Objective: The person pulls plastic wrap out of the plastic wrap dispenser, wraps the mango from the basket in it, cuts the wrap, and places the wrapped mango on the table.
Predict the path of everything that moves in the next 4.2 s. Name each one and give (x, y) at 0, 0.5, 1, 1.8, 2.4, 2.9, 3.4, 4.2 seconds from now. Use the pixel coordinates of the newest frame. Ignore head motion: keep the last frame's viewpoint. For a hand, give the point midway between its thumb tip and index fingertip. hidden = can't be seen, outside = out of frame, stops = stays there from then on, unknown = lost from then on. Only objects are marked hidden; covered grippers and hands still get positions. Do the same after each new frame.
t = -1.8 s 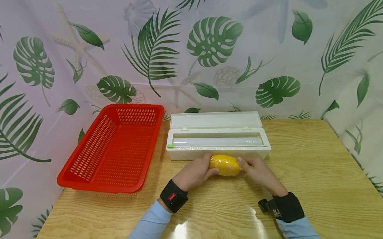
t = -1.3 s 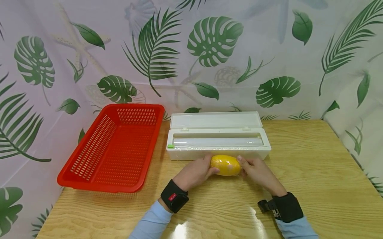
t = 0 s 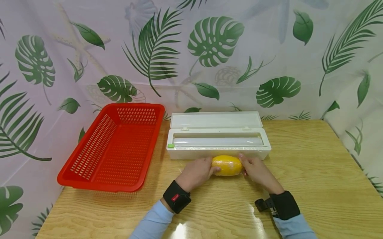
right hand: (243, 159) (240, 160) (236, 159) (236, 165) stops

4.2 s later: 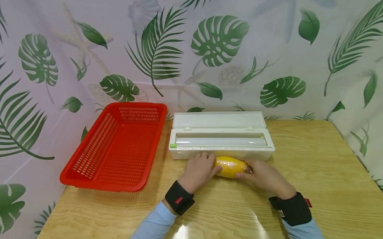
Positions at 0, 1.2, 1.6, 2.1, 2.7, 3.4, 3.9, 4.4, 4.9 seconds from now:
yellow mango: (230, 167) (234, 178) stops
clear plastic wrap sheet: (227, 161) (201, 175) stops
green slide cutter: (173, 145) (173, 145) (173, 145) (173, 145) (173, 145) (173, 145) (176, 145) (179, 146) (183, 146)
left hand: (221, 162) (194, 147) (184, 145) (184, 150) stops
right hand: (239, 167) (245, 160) (242, 161) (218, 155) (184, 144) (180, 144) (184, 145) (187, 144) (190, 144)

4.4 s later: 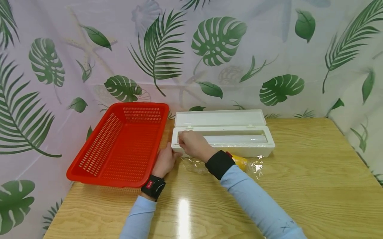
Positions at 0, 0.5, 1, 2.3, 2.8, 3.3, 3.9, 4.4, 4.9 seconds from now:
green slide cutter: (181, 143) (184, 143) (188, 143) (196, 143) (199, 143) (202, 143) (205, 143) (206, 143) (208, 144)
right hand: (189, 142) (191, 142) (194, 142) (200, 142) (204, 143) (206, 142) (208, 143) (210, 143) (212, 143)

